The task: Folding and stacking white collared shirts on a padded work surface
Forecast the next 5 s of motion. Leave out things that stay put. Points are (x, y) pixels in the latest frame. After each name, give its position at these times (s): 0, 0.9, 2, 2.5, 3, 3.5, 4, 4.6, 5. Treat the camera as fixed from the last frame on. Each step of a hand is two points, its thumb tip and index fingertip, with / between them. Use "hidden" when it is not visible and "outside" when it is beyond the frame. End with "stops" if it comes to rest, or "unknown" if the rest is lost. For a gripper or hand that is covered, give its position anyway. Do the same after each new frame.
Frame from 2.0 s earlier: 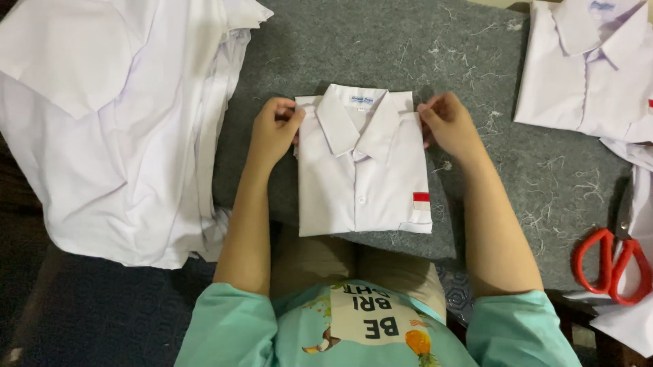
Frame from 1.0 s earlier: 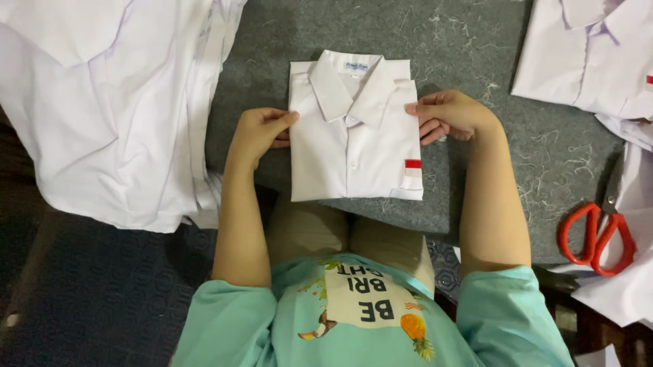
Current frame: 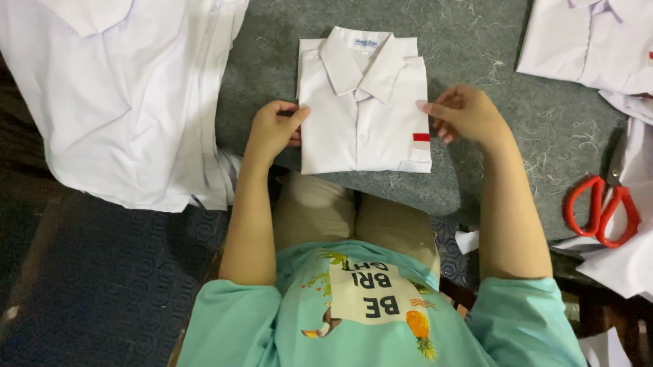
left hand: (309, 108)/(299, 110) (299, 136)/(296, 132) (304, 74)/(297, 72) (341, 76)/(323, 49) (359, 79)/(337, 41) (412, 83)/(407, 71) (410, 71)/(405, 68) (318, 59)/(303, 38) (308, 74)/(296, 57)
right hand: (425, 109)/(436, 108) (426, 161)/(423, 159) (423, 73)/(423, 71) (365, 76)/(385, 50) (391, 93)/(403, 67) (369, 157)/(388, 121) (370, 166)/(386, 131) (360, 156)/(381, 111) (327, 174)/(342, 126)

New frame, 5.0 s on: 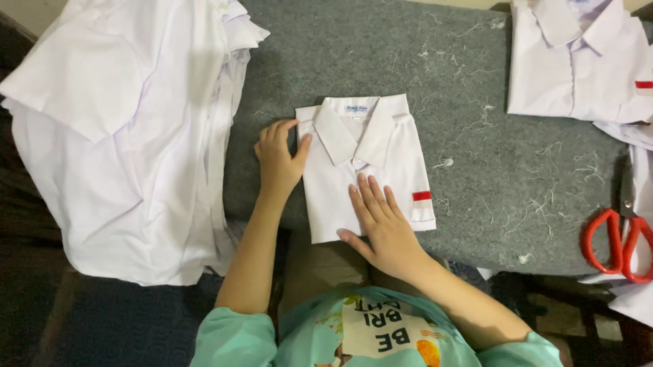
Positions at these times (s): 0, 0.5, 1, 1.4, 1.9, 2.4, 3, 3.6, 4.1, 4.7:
folded white collared shirt with red flag patch: (364, 170) (364, 170) (366, 172) (369, 166) (411, 184) (577, 119) (566, 69) (592, 51) (592, 51) (565, 67)
left hand: (310, 138)/(297, 123) (310, 140)/(296, 129) (312, 142)/(300, 149) (320, 133)/(314, 139) (350, 131)/(361, 144) (524, 70)/(513, 65) (532, 37)/(516, 40) (592, 60)/(586, 30) (574, 47)/(556, 12) (520, 24)/(522, 16)
right hand: (340, 236)/(350, 188) (375, 146)/(392, 117) (408, 141)/(421, 141) (408, 131)/(413, 136) (452, 167)/(452, 154) (648, 107)/outside (629, 42)/(638, 45) (608, 46)/(615, 20) (640, 22)/outside (619, 9)/(612, 12)

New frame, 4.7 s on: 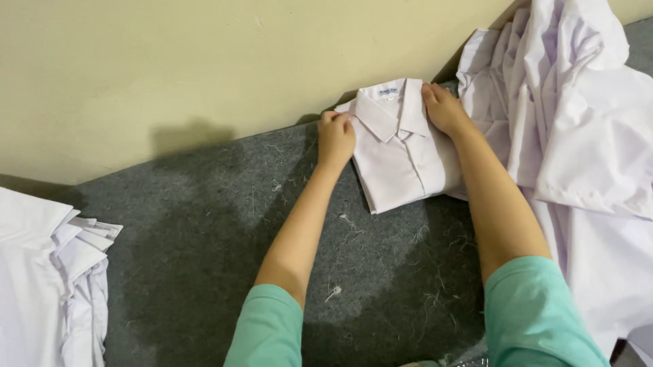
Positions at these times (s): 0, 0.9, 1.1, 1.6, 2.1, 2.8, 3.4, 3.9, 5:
unbuttoned white short-sleeved shirt: (31, 280) (31, 280) (31, 280) (31, 280) (31, 280) (31, 280) (31, 280) (31, 280) outside
left hand: (349, 123)/(348, 114) (350, 143)/(341, 142) (358, 119)/(349, 106) (388, 126)/(353, 101) (385, 129)/(355, 104) (402, 122)/(402, 106) (391, 154)/(367, 123) (325, 301)/(324, 281) outside
right hand: (420, 85)/(420, 82) (428, 99)/(438, 105) (428, 85)/(432, 78) (388, 105)/(394, 85) (371, 102)/(375, 98) (405, 85)/(405, 83) (406, 125)/(419, 107) (332, 265)/(337, 234) (73, 356)/(110, 298)

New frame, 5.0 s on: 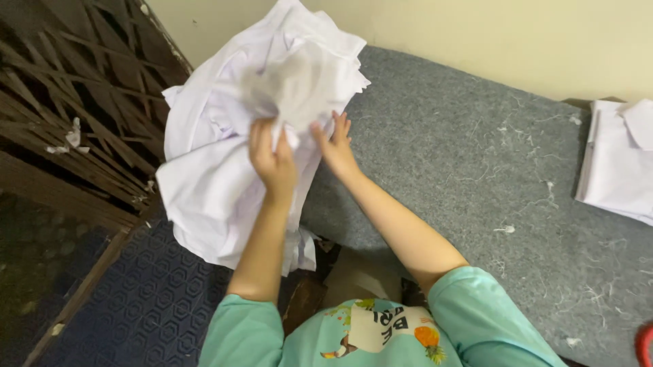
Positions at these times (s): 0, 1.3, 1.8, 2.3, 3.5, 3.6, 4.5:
unbuttoned white short-sleeved shirt: (267, 127) (455, 274) (454, 223) (464, 157) (540, 107) (561, 109) (460, 189)
left hand: (281, 129)/(284, 120) (457, 223)/(479, 206) (409, 92)/(395, 102) outside outside (387, 49)/(385, 38) (288, 194)/(279, 190)
right hand: (312, 125)/(332, 113) (476, 286)/(469, 264) (519, 267)/(522, 255) (616, 190)/(623, 183) outside unknown

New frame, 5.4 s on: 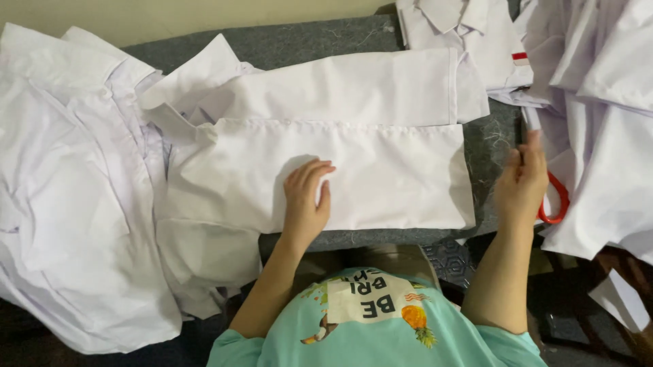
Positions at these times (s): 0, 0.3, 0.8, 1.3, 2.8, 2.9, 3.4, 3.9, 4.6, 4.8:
left hand: (328, 185)/(336, 172) (295, 176)/(298, 163) (310, 181)/(300, 160) (335, 194)/(333, 176) (198, 197)/(164, 185) (197, 196)/(170, 189) (180, 202)/(168, 211) (174, 203)/(166, 208) (192, 220)/(177, 212) (192, 220)/(175, 209)
right hand: (510, 153)/(516, 134) (366, 186)/(368, 180) (340, 178)/(341, 175) (507, 164)/(535, 141) (484, 181)/(487, 180) (482, 191)/(486, 206) (464, 213)/(469, 219) (473, 217)/(472, 223) (486, 211)/(488, 220) (485, 212)/(488, 224)

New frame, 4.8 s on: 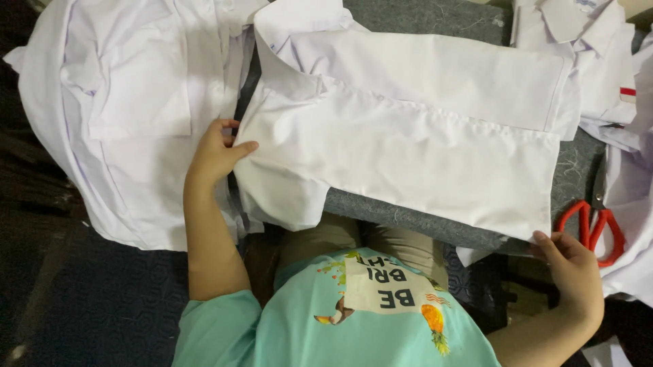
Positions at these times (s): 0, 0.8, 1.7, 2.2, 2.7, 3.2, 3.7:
unbuttoned white short-sleeved shirt: (404, 122) (400, 129) (407, 122) (413, 106) (398, 118) (384, 114) (383, 106)
left hand: (256, 144)/(239, 130) (217, 129)/(208, 120) outside outside (479, 126)/(489, 97) (464, 154)/(471, 131) (469, 125)/(471, 118)
right hand: (539, 234)/(537, 247) (539, 244)/(536, 248) (571, 76)/(571, 73) (611, 72)/(615, 73) (530, 111)/(534, 112) (517, 115)/(517, 112) (541, 85)/(543, 92)

